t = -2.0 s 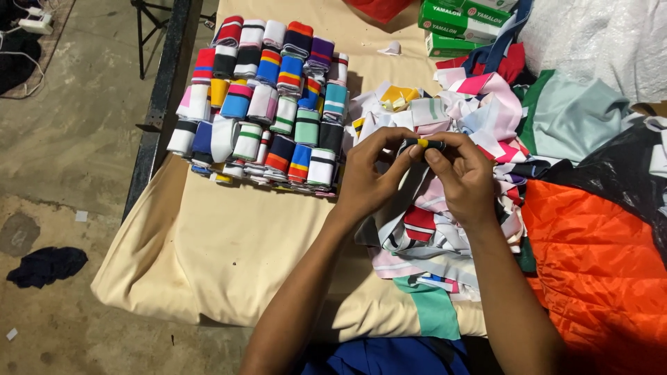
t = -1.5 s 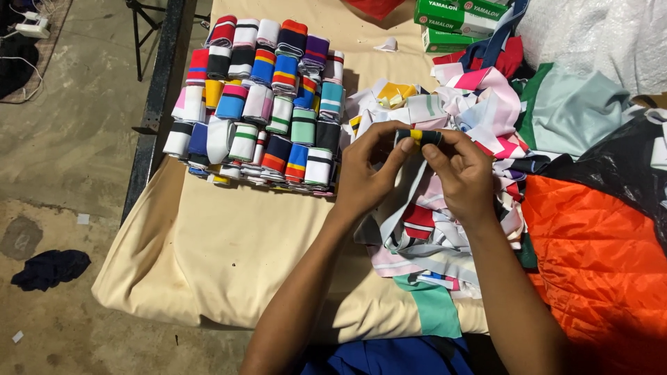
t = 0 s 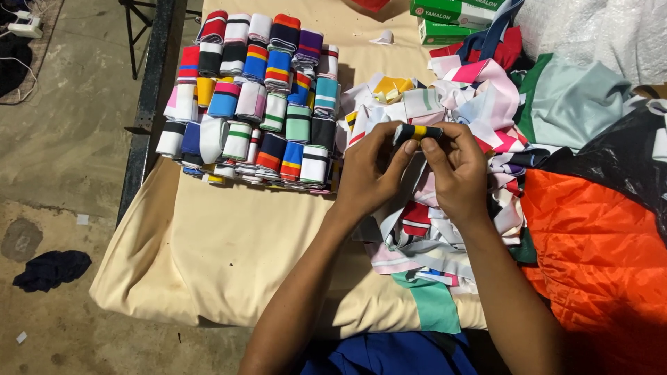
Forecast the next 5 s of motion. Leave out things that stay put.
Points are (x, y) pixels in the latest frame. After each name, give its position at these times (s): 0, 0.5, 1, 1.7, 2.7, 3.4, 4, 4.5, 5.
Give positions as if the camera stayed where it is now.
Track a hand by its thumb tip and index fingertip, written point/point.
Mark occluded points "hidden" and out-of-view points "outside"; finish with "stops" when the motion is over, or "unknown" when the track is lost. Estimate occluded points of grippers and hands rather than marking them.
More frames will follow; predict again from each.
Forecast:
dark fabric strip with yellow stripe: (419, 132) (413, 139) (406, 142) (410, 137) (406, 139) (412, 134) stops
left hand: (413, 145)/(409, 126) (409, 147)/(411, 130) (381, 132)/(401, 112) (402, 133)/(405, 117) (404, 142)/(402, 112) (404, 139)/(405, 121) (405, 138)/(398, 106) (409, 138)/(407, 124) (404, 136)/(407, 122)

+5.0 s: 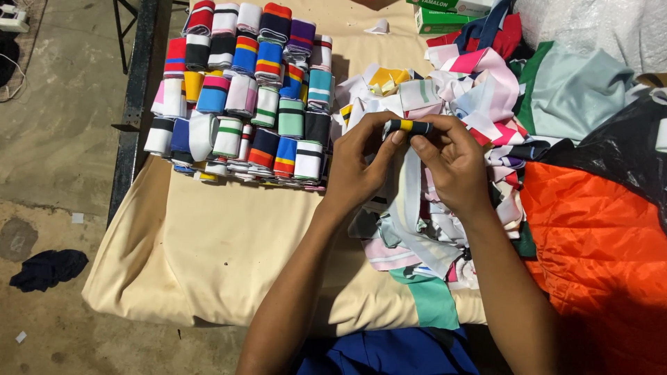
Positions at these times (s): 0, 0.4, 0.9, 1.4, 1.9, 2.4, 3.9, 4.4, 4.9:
left hand: (398, 130)/(401, 115) (409, 136)/(404, 109) (398, 134)/(386, 95) (398, 132)/(398, 123) (404, 139)/(403, 115) (403, 138)/(396, 105) (393, 131)/(396, 110) (390, 126)/(384, 97) (399, 131)/(399, 108)
right hand: (420, 137)/(419, 118) (423, 139)/(421, 121) (423, 136)/(418, 121) (421, 134)/(416, 123) (421, 138)/(421, 128) (427, 144)/(425, 124) (421, 135)/(417, 117) (423, 140)/(428, 99) (421, 136)/(421, 115)

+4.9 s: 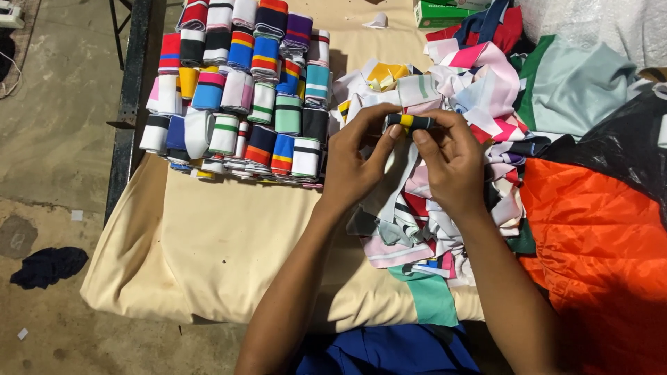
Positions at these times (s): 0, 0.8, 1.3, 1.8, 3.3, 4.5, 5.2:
dark fabric strip with yellow stripe: (407, 121) (413, 123) (405, 133) (415, 132) (406, 126) (407, 122) (412, 121)
left hand: (399, 127)/(398, 104) (408, 134)/(399, 97) (416, 137)/(402, 100) (403, 142)/(405, 111) (404, 125)/(399, 95) stops
right hand: (421, 132)/(421, 111) (426, 134)/(424, 109) (416, 141)/(410, 127) (423, 138)/(423, 122) (418, 135)/(419, 118) stops

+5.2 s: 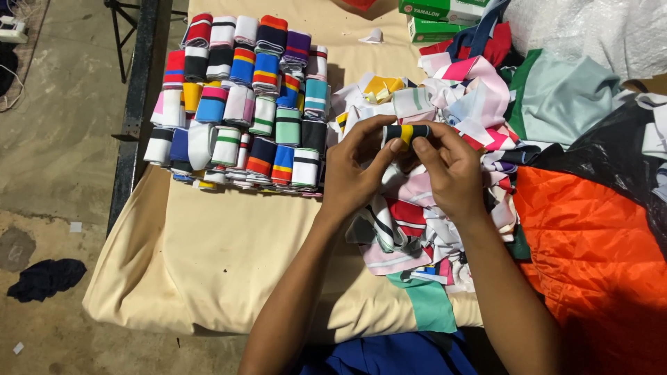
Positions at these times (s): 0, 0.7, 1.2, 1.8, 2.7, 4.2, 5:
dark fabric strip with yellow stripe: (406, 133) (406, 131) (352, 50) (303, 43) (303, 54) (314, 59) (314, 59)
blue fabric strip with white stripe: hidden hidden hidden hidden hidden (445, 108) (492, 132)
left hand: (399, 137)/(394, 109) (403, 145)/(397, 124) (326, 89)/(325, 71) (299, 79)/(289, 46) (300, 81)/(291, 43) (396, 151)/(399, 135) (441, 184)/(444, 179)
right hand: (418, 145)/(411, 128) (423, 134)/(432, 104) (365, 49)/(371, 39) (317, 37)/(321, 31) (314, 51)/(310, 51) (470, 108)/(463, 100) (578, 90)/(561, 97)

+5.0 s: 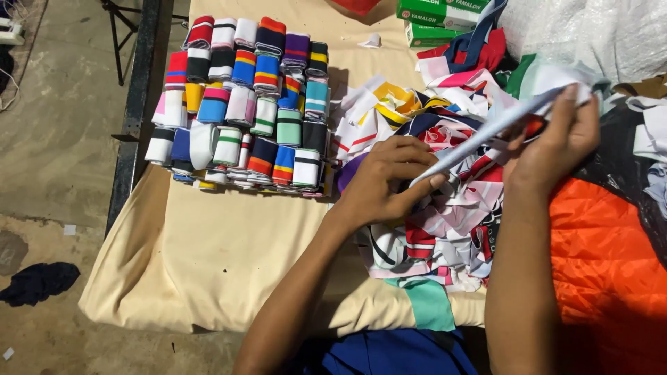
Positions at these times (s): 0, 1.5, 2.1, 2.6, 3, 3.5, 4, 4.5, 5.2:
blue fabric strip with white stripe: (490, 130) (486, 148) (424, 171) (424, 168) (433, 186) (400, 132) (402, 138) (399, 146) (400, 149)
left hand: (441, 181)/(444, 176) (444, 212)/(467, 204) (424, 132)/(471, 129) (423, 118)/(467, 118) (416, 148)/(404, 194) (397, 130)/(398, 130) (382, 126)/(392, 152) (387, 144)/(387, 144) (396, 149)/(395, 140)
right hand: (572, 89)/(556, 97) (495, 149)/(473, 121) (465, 196)/(435, 209) (414, 221)/(420, 228) (434, 213)/(444, 207) (403, 130)/(404, 142) (408, 135)/(430, 140) (408, 142)/(406, 146) (410, 145)/(403, 145)

